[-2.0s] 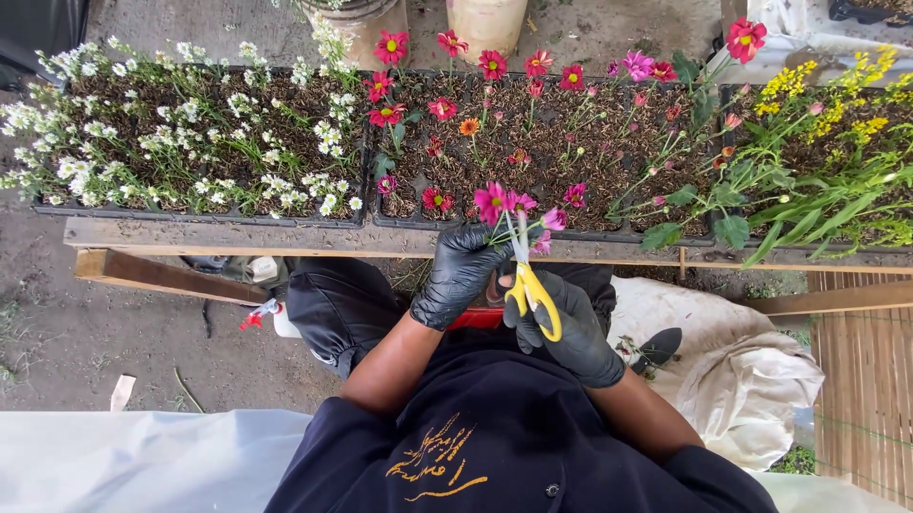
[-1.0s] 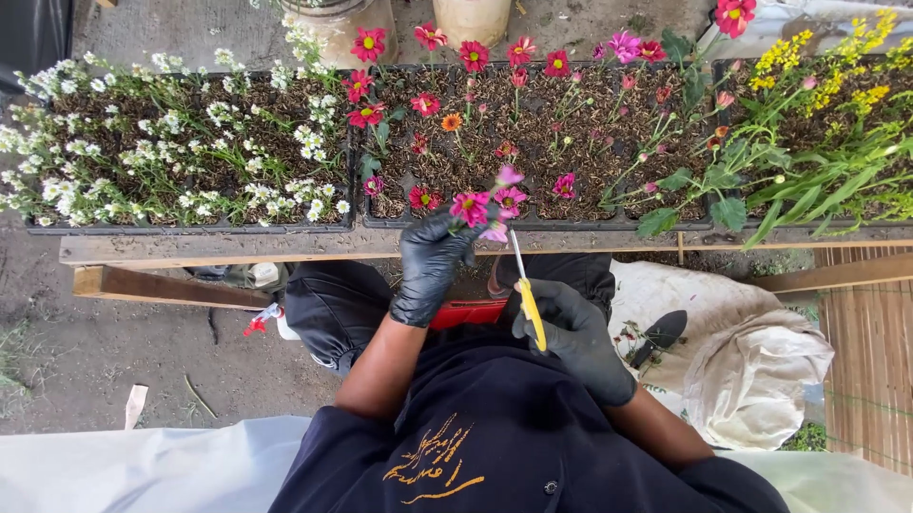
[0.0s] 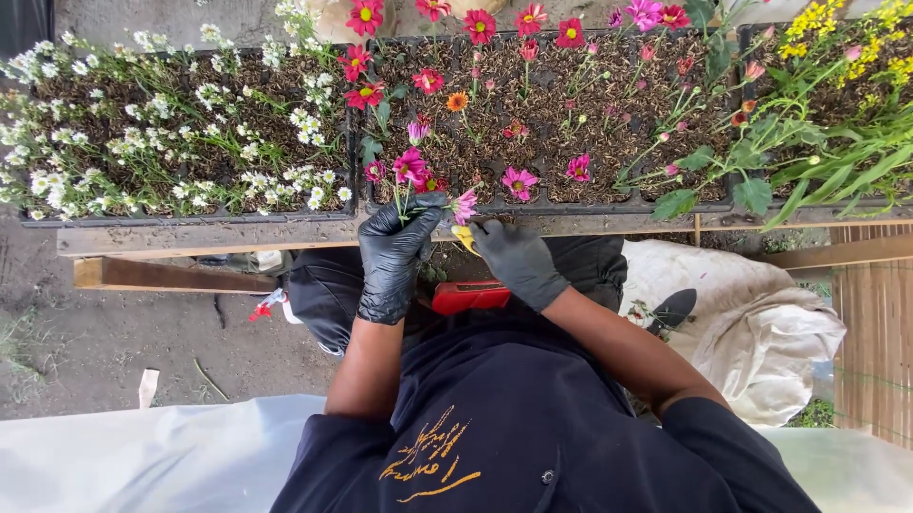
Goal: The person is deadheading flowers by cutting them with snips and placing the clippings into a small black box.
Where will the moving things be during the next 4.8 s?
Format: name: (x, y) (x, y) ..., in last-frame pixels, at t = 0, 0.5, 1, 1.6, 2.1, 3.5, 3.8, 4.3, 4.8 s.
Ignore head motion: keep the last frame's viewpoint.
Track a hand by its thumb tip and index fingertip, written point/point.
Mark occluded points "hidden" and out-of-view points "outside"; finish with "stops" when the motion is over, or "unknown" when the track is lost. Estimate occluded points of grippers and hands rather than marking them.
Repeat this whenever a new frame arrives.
yellow-handled snips: (464, 235) (447, 226) stops
magenta flower cutting: (409, 168) (386, 169) (394, 172) (459, 220) (520, 249) (576, 238) (645, 134) (607, 119) (607, 124)
forked sprig with pink flower and bud: (455, 207) (447, 206) (454, 210) (492, 241) (494, 218) (536, 212) (530, 222) (524, 236) (525, 236)
left hand: (442, 208)/(433, 196) (433, 212)/(426, 201) (438, 215)/(433, 204) (480, 251)/(473, 240) (499, 251)/(494, 238) (530, 255)/(526, 233) (528, 261)/(526, 245) (513, 271)/(517, 256) (514, 272)/(517, 255)
right hand: (482, 239)/(471, 228) (458, 236)/(459, 227) (471, 239)/(457, 223) (491, 257)/(496, 241) (516, 261)/(531, 234) (564, 239)/(563, 215) (645, 142)/(639, 126) (658, 106)/(644, 129) (651, 101)/(640, 127)

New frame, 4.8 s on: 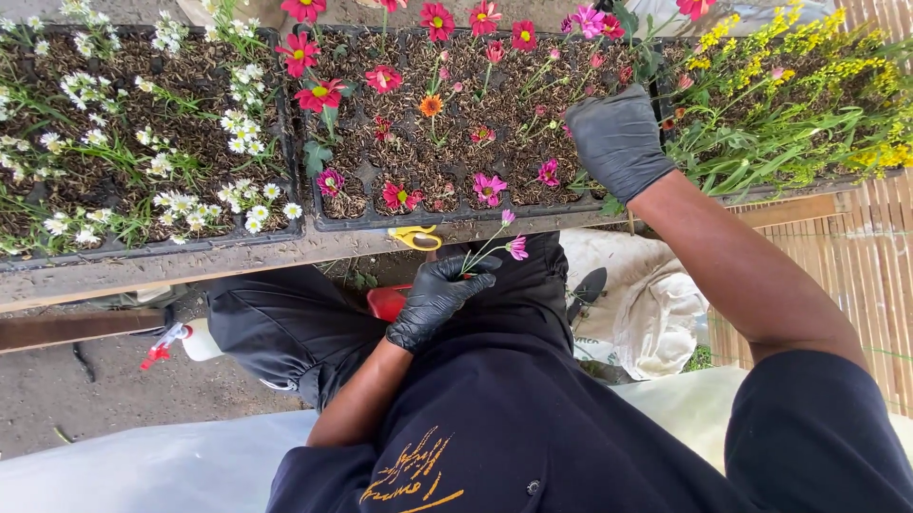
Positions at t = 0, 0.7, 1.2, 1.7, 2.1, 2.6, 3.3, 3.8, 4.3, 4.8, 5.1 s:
forked sprig with pink flower and bud: (501, 244) (499, 242) (498, 242) (509, 248) (503, 247) (501, 242) (510, 253) (523, 271) (551, 251) (552, 244) (559, 235)
left hand: (494, 281)/(494, 264) (492, 278)/(493, 262) (496, 279)/(492, 262) (499, 283)/(502, 269) (494, 282)/(496, 267) (493, 279)/(493, 263) (504, 282)/(504, 270) (507, 294)/(505, 278) (500, 269)/(492, 250) (483, 265)/(482, 255) (460, 240)/(441, 222)
right hand: (608, 110)/(598, 133) (590, 113)/(589, 142) (583, 129)/(580, 136) (622, 138)/(612, 139) (599, 133)/(587, 119) (598, 126)/(611, 132) (592, 252)/(596, 253) (495, 297)/(499, 271) (494, 262)/(507, 244) (485, 274)/(493, 253) (498, 239)/(509, 236)

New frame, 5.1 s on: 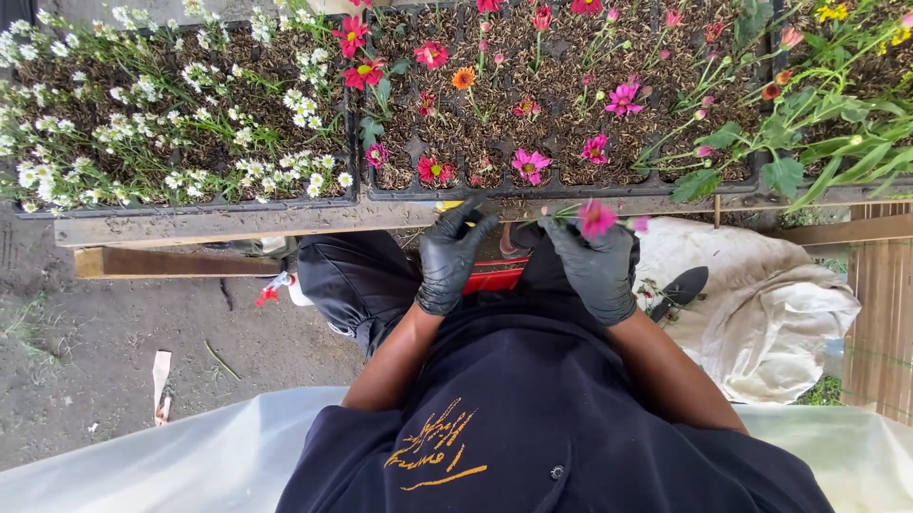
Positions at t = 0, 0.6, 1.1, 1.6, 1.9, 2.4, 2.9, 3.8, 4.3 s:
forked sprig with pink flower and bud: (595, 218) (553, 210) (546, 208) (486, 205) (471, 193) (471, 193) (468, 203) (476, 180) (496, 170)
left hand: (498, 217)/(482, 198) (488, 180)/(484, 163) (479, 177)/(475, 163) (466, 205)/(451, 198) (463, 209)/(449, 207) (480, 221)/(469, 220) (488, 253)/(479, 246) (487, 236)/(494, 224) (490, 219)/(492, 211)
right hand: (537, 219)/(549, 217) (529, 205)/(527, 196) (524, 208)/(525, 190) (495, 201)/(496, 178) (484, 194)/(483, 170) (472, 210)/(492, 165) (524, 226)/(528, 212) (496, 182)/(499, 168) (497, 162)/(494, 154)

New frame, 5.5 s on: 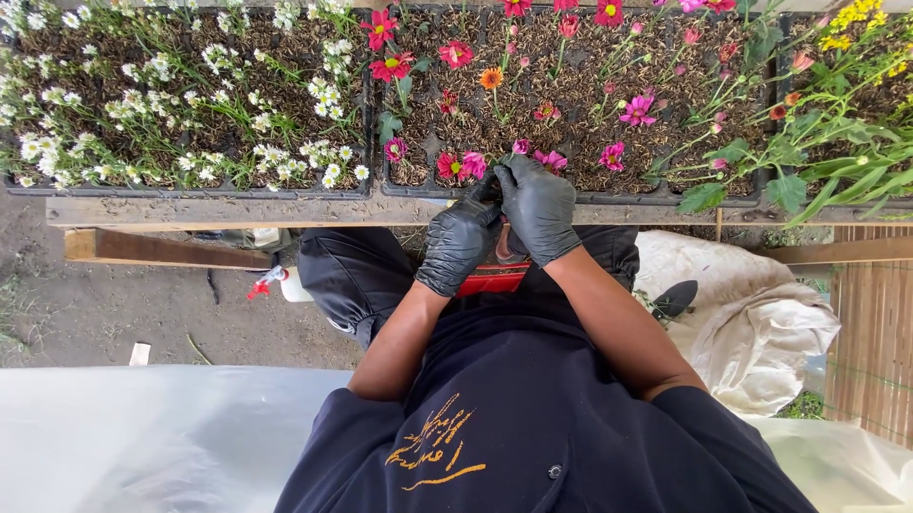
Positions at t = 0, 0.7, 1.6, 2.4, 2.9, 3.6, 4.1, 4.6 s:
left hand: (503, 216)/(503, 200) (501, 218)/(506, 205) (500, 221)/(501, 207) (499, 215)/(504, 204) (502, 237)/(498, 230) (541, 233)/(531, 225) (530, 248)/(529, 243) (532, 238)/(525, 231)
right hand: (497, 170)/(506, 162) (521, 218)/(514, 180) (521, 218)/(512, 175) (515, 231)/(512, 180) (528, 238)/(531, 218) (535, 243)/(538, 229) stops

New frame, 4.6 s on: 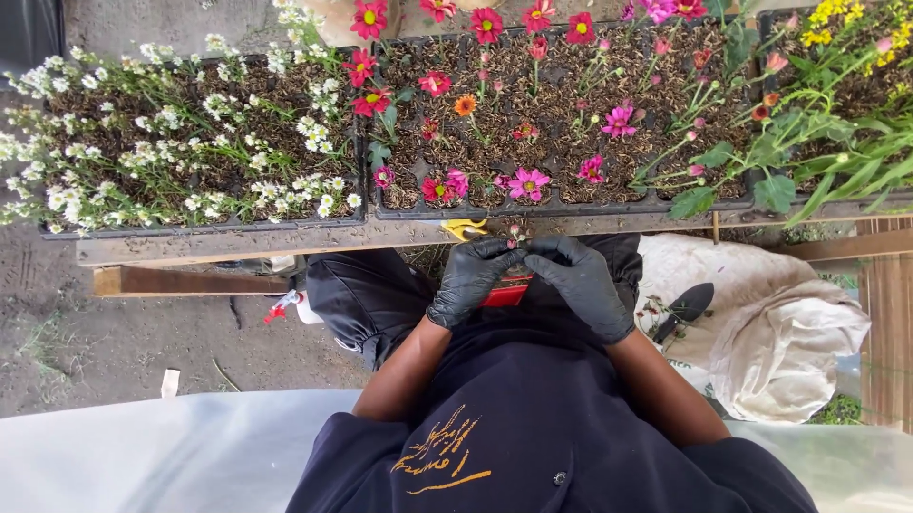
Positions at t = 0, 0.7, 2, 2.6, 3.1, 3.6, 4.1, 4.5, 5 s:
pale round bud cutting: hidden (542, 222) (551, 231) (559, 239) (685, 196) (663, 57) (642, 56) (643, 52) (636, 57)
pink bud cutting: hidden (505, 245) (497, 241) (508, 244) (504, 245) (517, 262) stops
left hand: (528, 251)/(521, 244) (525, 250)/(518, 244) (513, 247)/(507, 237) (520, 254)/(514, 245) (514, 256)/(509, 248) (519, 270)/(518, 261) stops
right hand: (527, 257)/(533, 244) (528, 250)/(532, 247) (525, 237)/(531, 224) (543, 244)/(550, 230) (652, 191)/(660, 187) (657, 64)/(670, 62) (637, 65)/(656, 64) (634, 66)/(650, 62) (642, 63)/(641, 70)

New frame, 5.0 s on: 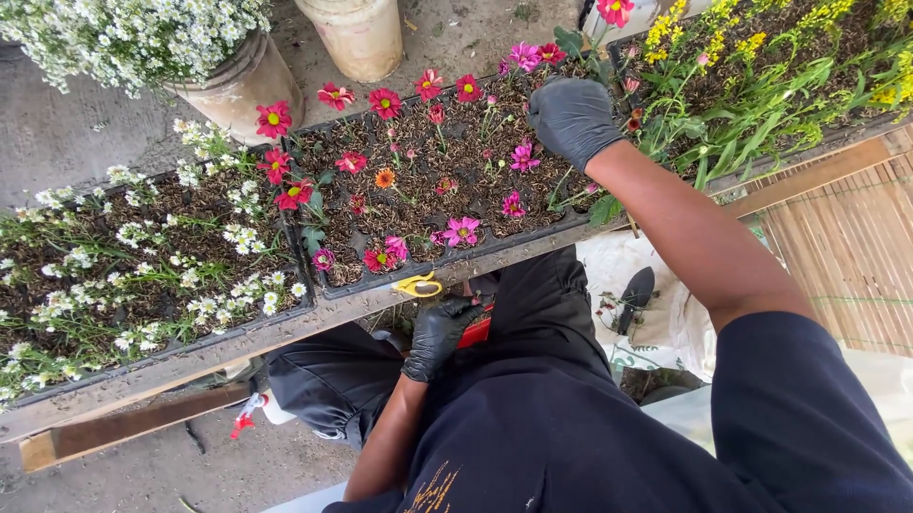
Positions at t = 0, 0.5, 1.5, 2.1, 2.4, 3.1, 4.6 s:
pink bud cutting: (475, 301) (476, 300) (484, 275) (517, 247) (528, 246) (522, 265) (557, 318)
tiny green bud cutting: hidden hidden (486, 263) (484, 259) (499, 266) (483, 278) (535, 309)
left hand: (479, 310)/(480, 300) (480, 309)/(478, 301) (504, 282)/(495, 271) (504, 279)/(493, 267) (517, 285)/(507, 274) (485, 289)/(483, 280) (536, 318)/(534, 317)
right hand: (533, 111)/(534, 117) (532, 118)/(547, 126) (518, 299)/(519, 279) (514, 285)/(519, 277) (513, 280)/(523, 264) (520, 280)/(525, 267) (552, 321)/(554, 313)

